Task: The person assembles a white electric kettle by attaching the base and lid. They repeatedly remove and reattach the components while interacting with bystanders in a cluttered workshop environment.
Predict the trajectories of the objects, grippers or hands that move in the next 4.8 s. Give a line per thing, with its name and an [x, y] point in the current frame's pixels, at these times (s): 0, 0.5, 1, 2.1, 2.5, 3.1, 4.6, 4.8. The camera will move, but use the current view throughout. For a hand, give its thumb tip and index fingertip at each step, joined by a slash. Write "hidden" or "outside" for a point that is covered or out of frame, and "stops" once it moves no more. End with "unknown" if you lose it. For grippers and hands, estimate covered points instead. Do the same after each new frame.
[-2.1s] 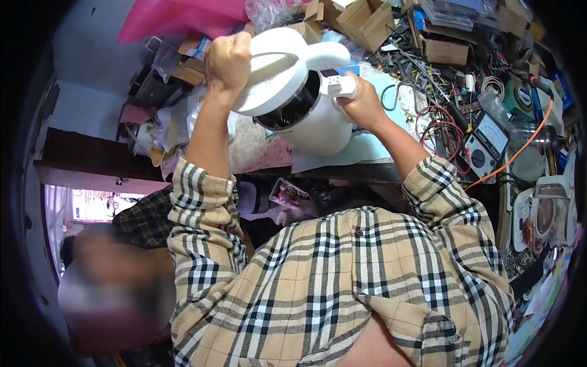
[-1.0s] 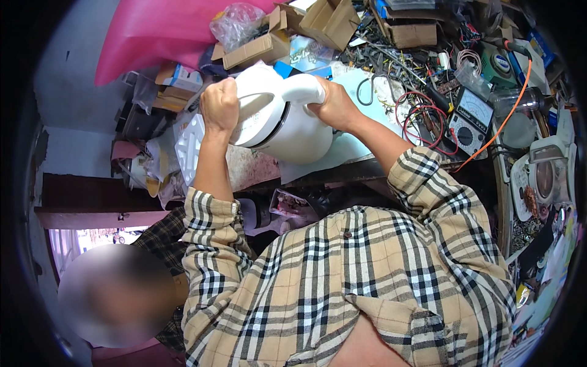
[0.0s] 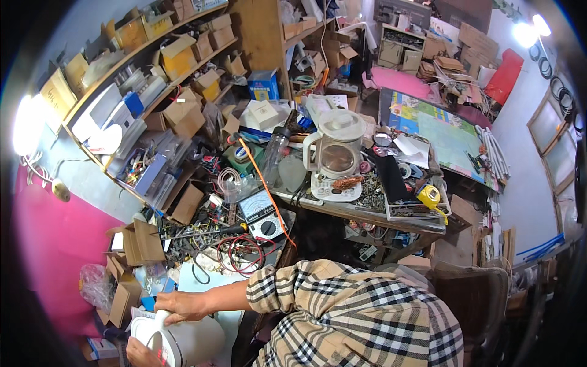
white kettle lid with steel motor shaft: [152, 339] [162, 331] [153, 346] [151, 344] [147, 333] [137, 325] [114, 320] [114, 318]
white kettle body with handle: [197, 340] [190, 346] [189, 356] [190, 359] [185, 356] [181, 330] [167, 332] [166, 331]
left hand: [129, 329]/[135, 335] [140, 326]/[141, 333] outside [189, 339]/[180, 343] [184, 338]/[168, 335] [173, 332]/[149, 359] [144, 330]/[114, 343] [143, 330]/[114, 341]
right hand: [171, 326]/[159, 312] [174, 317]/[167, 304] [121, 304]/[119, 292] [119, 330]/[134, 321] [104, 315]/[114, 314] [158, 287]/[156, 282] [127, 293]/[130, 284] [127, 293]/[130, 282]

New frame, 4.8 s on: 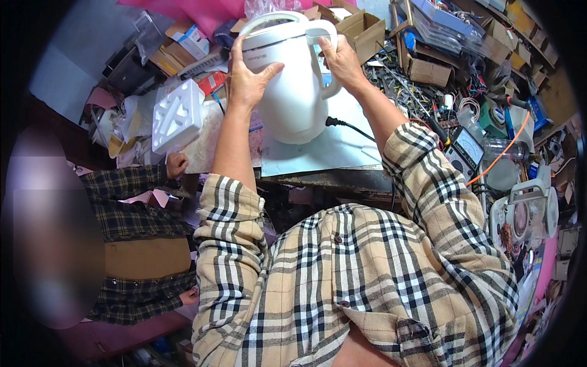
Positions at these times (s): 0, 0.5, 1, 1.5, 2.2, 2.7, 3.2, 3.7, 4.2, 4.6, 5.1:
white kettle lid with steel motor shaft: [277, 29] [278, 29] [277, 29] [281, 28] [259, 68] [235, 82] [220, 91] [230, 82] [259, 80] [275, 77] [288, 78]
white kettle body with handle: [292, 94] [292, 93] [291, 96] [291, 94] [282, 119] [277, 120] [266, 130] [269, 118] [287, 123] [296, 122] [297, 125]
left hand: [282, 65]/[243, 36] [283, 66]/[244, 38] [283, 70]/[244, 41] [287, 68]/[248, 36] [265, 116]/[221, 84] [200, 105]/[204, 97] [185, 111]/[198, 105] [195, 101]/[208, 97] [283, 116]/[234, 94] [306, 111]/[246, 86] [319, 109]/[253, 88]
right hand: [319, 39]/[325, 43] [327, 30]/[320, 45] [326, 26]/[319, 37] [331, 26]/[322, 37] [305, 73]/[303, 83] [301, 43]/[293, 50] [249, 50]/[241, 53] [252, 49]/[253, 51] [241, 67]/[254, 56] [260, 62]/[267, 47] [264, 59]/[279, 49]

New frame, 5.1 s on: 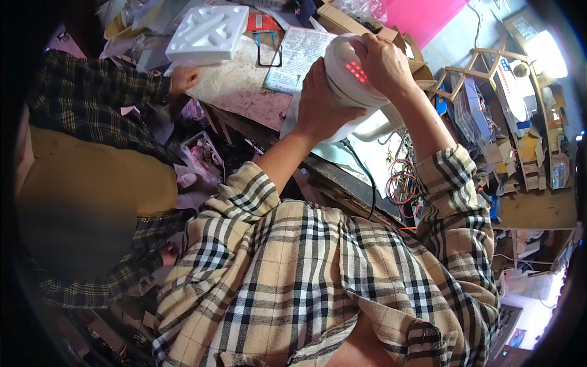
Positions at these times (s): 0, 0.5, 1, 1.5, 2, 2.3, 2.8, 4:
white kettle lid with steel motor shaft: [358, 72] [364, 77] [395, 61] [415, 62] [432, 71] [431, 74] [435, 71] [419, 66]
white kettle body with handle: [336, 114] [331, 109] [341, 102] [350, 93] [348, 97] [345, 95] [342, 91] [355, 82]
left hand: [361, 113]/[323, 58] [366, 117]/[326, 64] [366, 120]/[325, 68] [354, 121]/[316, 72] [323, 134]/[293, 97] [320, 135]/[294, 99] [316, 140]/[311, 108] [315, 137]/[300, 107]
right hand: [352, 44]/[363, 45] [360, 49]/[370, 52] [395, 25]/[395, 23] [438, 28]/[433, 31] [465, 53]/[453, 54] [466, 61]/[453, 59] [476, 59]/[461, 55] [454, 60]/[454, 53]

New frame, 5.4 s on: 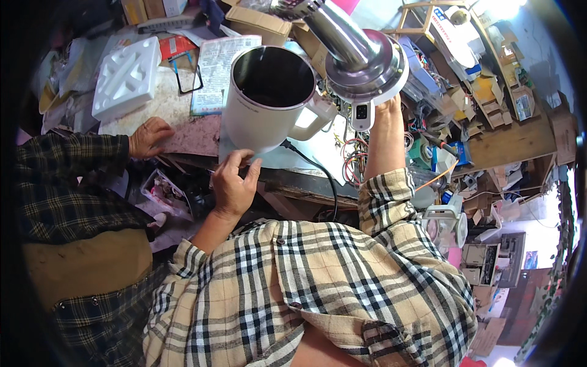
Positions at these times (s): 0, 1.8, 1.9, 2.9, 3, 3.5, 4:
white kettle lid with steel motor shaft: [358, 55] [339, 117] [339, 117] [332, 115] stops
left hand: [257, 160]/[251, 154] [329, 156]/[340, 168] [328, 155]/[340, 167] [329, 167]/[333, 143] [328, 167]/[333, 144] [322, 167]/[310, 150] [302, 146]/[320, 165]
right hand: [390, 48]/[378, 36] [355, 116]/[345, 104] [355, 116]/[344, 104] [346, 115]/[331, 104] [345, 117]/[330, 106] [343, 122]/[328, 111] [340, 126]/[324, 114]

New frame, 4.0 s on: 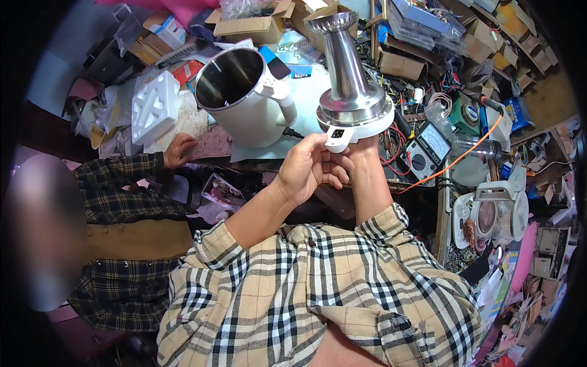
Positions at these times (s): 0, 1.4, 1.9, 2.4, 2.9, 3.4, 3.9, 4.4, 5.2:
white kettle lid with steel motor shaft: [352, 94] [152, 119] [182, 148] [198, 151] [197, 156] [197, 163] [198, 163] [199, 161] [202, 170]
left hand: [322, 134]/[348, 151] [186, 170]/[126, 165] [193, 178]/[170, 171] [209, 177]/[188, 169] [208, 185]/[186, 175] [216, 188]/[192, 180] [219, 189]/[193, 180] [219, 190]/[196, 180] [221, 201]/[191, 192]
right hand: [370, 100]/[350, 90] [192, 112]/[166, 113] [201, 151]/[183, 158] [213, 149]/[199, 150] [211, 174]/[208, 181] [220, 210]/[207, 203] [220, 211]/[203, 206] [219, 213]/[204, 204] [245, 223]/[247, 217]

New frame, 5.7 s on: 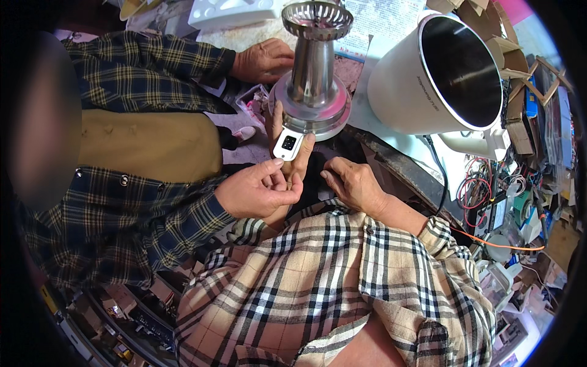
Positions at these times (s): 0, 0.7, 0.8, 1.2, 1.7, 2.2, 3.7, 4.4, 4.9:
white kettle lid with steel motor shaft: [311, 92] [310, 92] [311, 92] [310, 91] [311, 90] [313, 90] [302, 81] [299, 81] [306, 82]
left hand: [272, 157]/[292, 171] [280, 140]/[296, 152] [280, 141]/[293, 149] [287, 156]/[295, 157] [285, 155]/[290, 159] [280, 141]/[290, 152] [296, 116]/[274, 92] [292, 114]/[270, 91] [304, 115]/[281, 92]
right hand: [325, 175]/[331, 170] [328, 175]/[335, 171] [328, 175]/[335, 171] [329, 175]/[336, 171] [331, 174]/[338, 171] [333, 175]/[340, 172] [450, 125]/[466, 111] [450, 124]/[463, 103] [462, 124]/[465, 102]

